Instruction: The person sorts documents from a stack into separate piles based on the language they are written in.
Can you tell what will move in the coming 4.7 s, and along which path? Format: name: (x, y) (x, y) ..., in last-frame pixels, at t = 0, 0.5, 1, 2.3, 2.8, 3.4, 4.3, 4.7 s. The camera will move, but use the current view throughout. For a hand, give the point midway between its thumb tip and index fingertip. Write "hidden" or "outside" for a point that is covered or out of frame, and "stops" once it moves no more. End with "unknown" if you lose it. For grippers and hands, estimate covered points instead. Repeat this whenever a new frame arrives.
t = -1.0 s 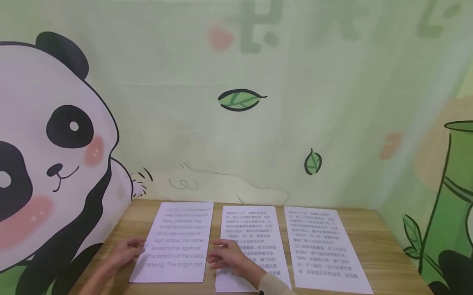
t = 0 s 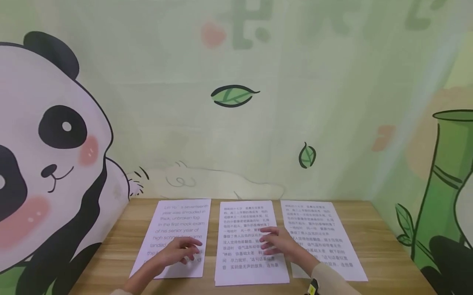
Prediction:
white sheet with Chinese text: (249, 240) (249, 240) (249, 240) (247, 238) (246, 240) (246, 239) (264, 234) (279, 233)
left hand: (200, 240) (216, 245) (217, 244) (215, 239) (217, 237) (217, 240) (231, 241) (244, 240)
right hand: (257, 227) (275, 231) (274, 238) (272, 235) (272, 233) (272, 237) (291, 236) (303, 236)

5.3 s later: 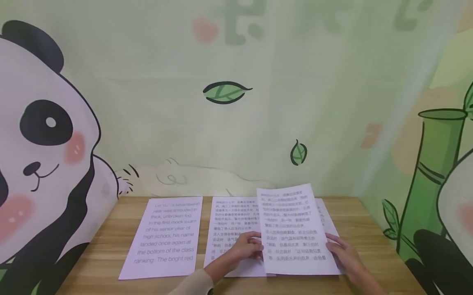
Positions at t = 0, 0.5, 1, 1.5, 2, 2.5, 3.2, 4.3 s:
white sheet with Chinese text: (293, 229) (308, 229) stops
left hand: (260, 235) (275, 234) (277, 233) (276, 232) (271, 229) (255, 231) (224, 230) (210, 232)
right hand: (316, 232) (330, 230) (331, 230) (333, 231) (340, 232) (324, 228) (291, 228) (265, 231)

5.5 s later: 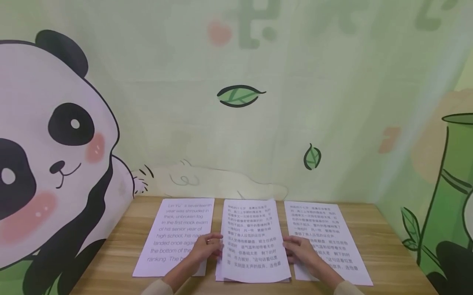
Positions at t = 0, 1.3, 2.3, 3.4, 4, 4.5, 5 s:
white sheet with Chinese text: (253, 239) (256, 233) (281, 229) (319, 237) (332, 241) (332, 245) (324, 241)
left hand: (221, 234) (222, 234) (247, 229) (280, 233) (293, 237) (292, 242) (288, 240)
right hand: (277, 233) (282, 229) (306, 228) (341, 238) (354, 243) (353, 246) (350, 239)

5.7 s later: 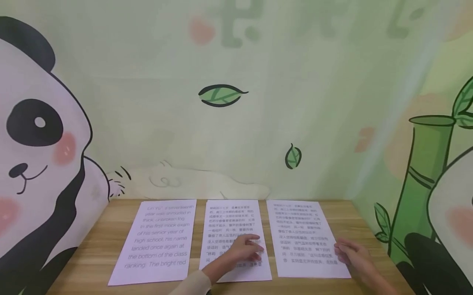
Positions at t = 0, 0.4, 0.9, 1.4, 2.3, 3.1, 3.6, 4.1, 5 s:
white sheet with Chinese text: (234, 238) (234, 238) (234, 238) (234, 238) (231, 239) (232, 241) (232, 238) (234, 234) (249, 233)
left hand: (256, 235) (236, 233) (208, 235) (201, 241) (203, 237) (201, 239) (202, 242) (203, 238) (216, 235)
right hand: (329, 235) (298, 235) (271, 237) (261, 238) (260, 236) (259, 238) (260, 238) (261, 237) (276, 232)

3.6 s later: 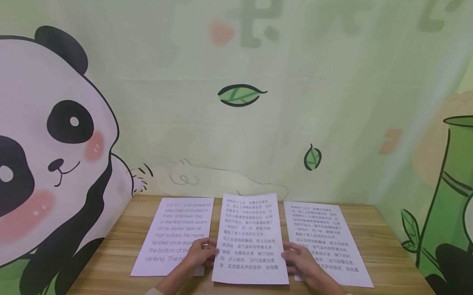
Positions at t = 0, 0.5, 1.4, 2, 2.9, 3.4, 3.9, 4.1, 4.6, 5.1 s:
white sheet with Chinese text: (250, 238) (251, 234) (265, 233) (281, 234) (320, 238) (330, 244) (327, 243) (327, 243) stops
left hand: (218, 240) (219, 236) (232, 234) (246, 233) (283, 235) (291, 238) (290, 236) (289, 235) (280, 232) (255, 226)
right hand: (276, 240) (277, 238) (292, 234) (305, 235) (345, 240) (351, 245) (347, 243) (348, 241) (354, 240) (315, 237)

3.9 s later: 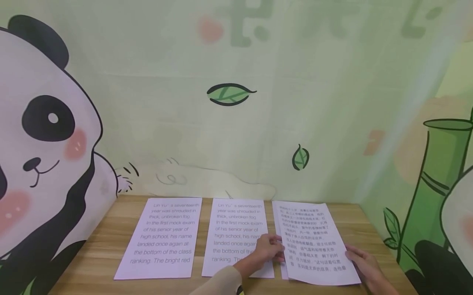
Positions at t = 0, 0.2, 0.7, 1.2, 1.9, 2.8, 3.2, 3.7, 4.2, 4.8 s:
left hand: (278, 236) (277, 234) (268, 232) (243, 226) (203, 232) (212, 238) (211, 236) (212, 231) (209, 234) (195, 234)
right hand: (333, 241) (334, 239) (339, 238) (303, 236) (271, 236) (265, 238) (265, 235) (265, 231) (266, 235) (256, 235)

